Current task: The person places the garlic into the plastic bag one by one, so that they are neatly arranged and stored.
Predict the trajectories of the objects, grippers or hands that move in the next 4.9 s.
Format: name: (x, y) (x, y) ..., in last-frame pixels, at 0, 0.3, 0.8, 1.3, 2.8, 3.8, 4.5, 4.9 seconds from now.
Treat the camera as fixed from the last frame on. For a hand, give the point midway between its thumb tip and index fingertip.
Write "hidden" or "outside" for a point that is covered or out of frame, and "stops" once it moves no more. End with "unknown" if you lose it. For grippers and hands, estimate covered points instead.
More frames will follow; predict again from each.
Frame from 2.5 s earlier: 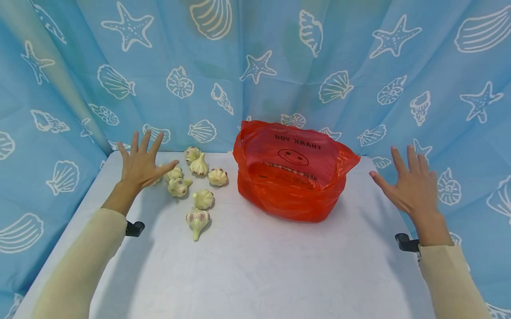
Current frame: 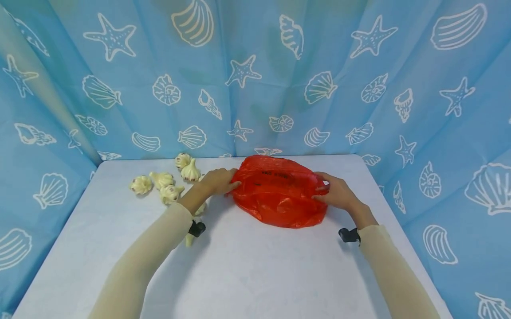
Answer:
red plastic bag: (279, 191) (276, 201) (277, 202) (279, 205) (275, 206) (275, 205) (275, 201) (275, 199)
left hand: (244, 179) (240, 187) (259, 190) (256, 194) (252, 194) (250, 196) (248, 189) (237, 188)
right hand: (315, 185) (311, 196) (309, 197) (311, 198) (306, 203) (304, 196) (306, 194) (305, 184)

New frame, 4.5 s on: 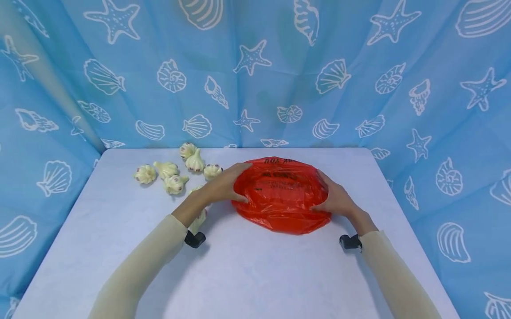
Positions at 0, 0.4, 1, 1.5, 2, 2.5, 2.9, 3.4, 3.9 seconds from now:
left hand: (255, 182) (243, 181) (222, 189) (215, 191) (208, 191) stops

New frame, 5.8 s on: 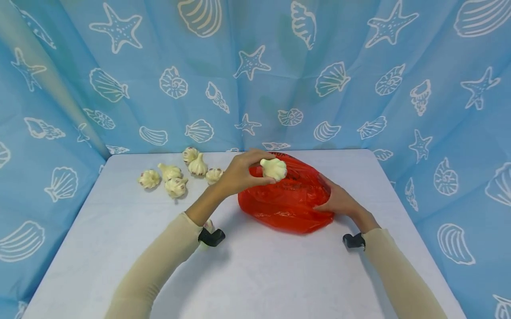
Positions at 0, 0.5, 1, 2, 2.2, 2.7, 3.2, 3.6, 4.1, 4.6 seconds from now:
garlic bulb: (274, 169) (291, 174) (302, 181) stops
left hand: (278, 169) (295, 174) (306, 181) (305, 181) (304, 180) (305, 178) (304, 178) (302, 175) (290, 175) (253, 193)

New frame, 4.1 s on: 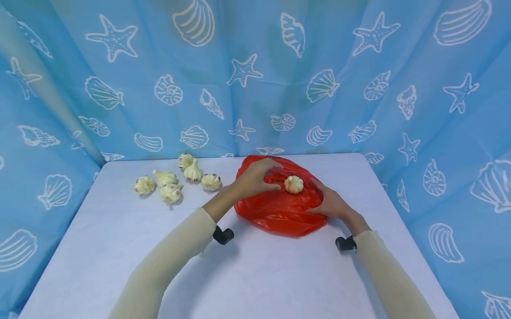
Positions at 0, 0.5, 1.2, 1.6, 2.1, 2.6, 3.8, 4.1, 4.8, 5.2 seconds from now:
garlic bulb: (195, 233) (195, 233) (198, 243) (198, 238) (198, 224) (202, 205) (202, 200) (202, 199) (200, 197) (200, 193)
left hand: (284, 178) (248, 196) (207, 242) (201, 232) (204, 221) (209, 204) (211, 197) (210, 198) (209, 195) (209, 192)

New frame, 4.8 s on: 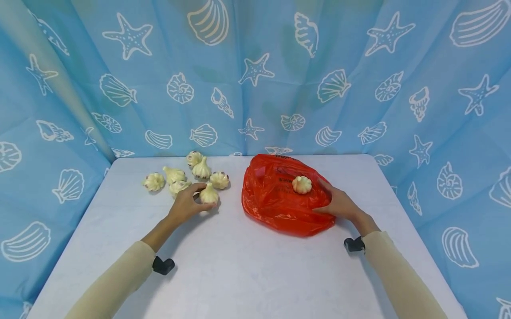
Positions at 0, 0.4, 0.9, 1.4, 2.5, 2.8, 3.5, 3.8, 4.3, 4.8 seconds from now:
garlic bulb: (209, 195) (209, 191) (220, 178) (262, 165) (285, 177) (285, 180) stops
left hand: (218, 194) (218, 190) (230, 178) (270, 166) (292, 176) (292, 180) (292, 181) (292, 181) (292, 181) (286, 174)

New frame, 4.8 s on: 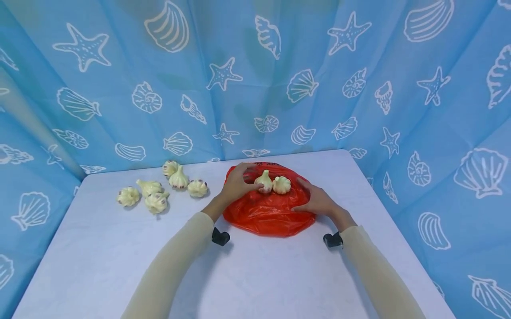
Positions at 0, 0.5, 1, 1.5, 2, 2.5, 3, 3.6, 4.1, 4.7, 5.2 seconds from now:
garlic bulb: (197, 188) (197, 188) (197, 188) (199, 189) (198, 191) (197, 189) (196, 188) (196, 188) (200, 179) (231, 161) (268, 167)
left hand: (264, 175) (233, 168) (209, 174) (207, 183) (207, 189) (203, 191) (206, 184) (206, 185) (212, 177) (241, 160) (274, 166)

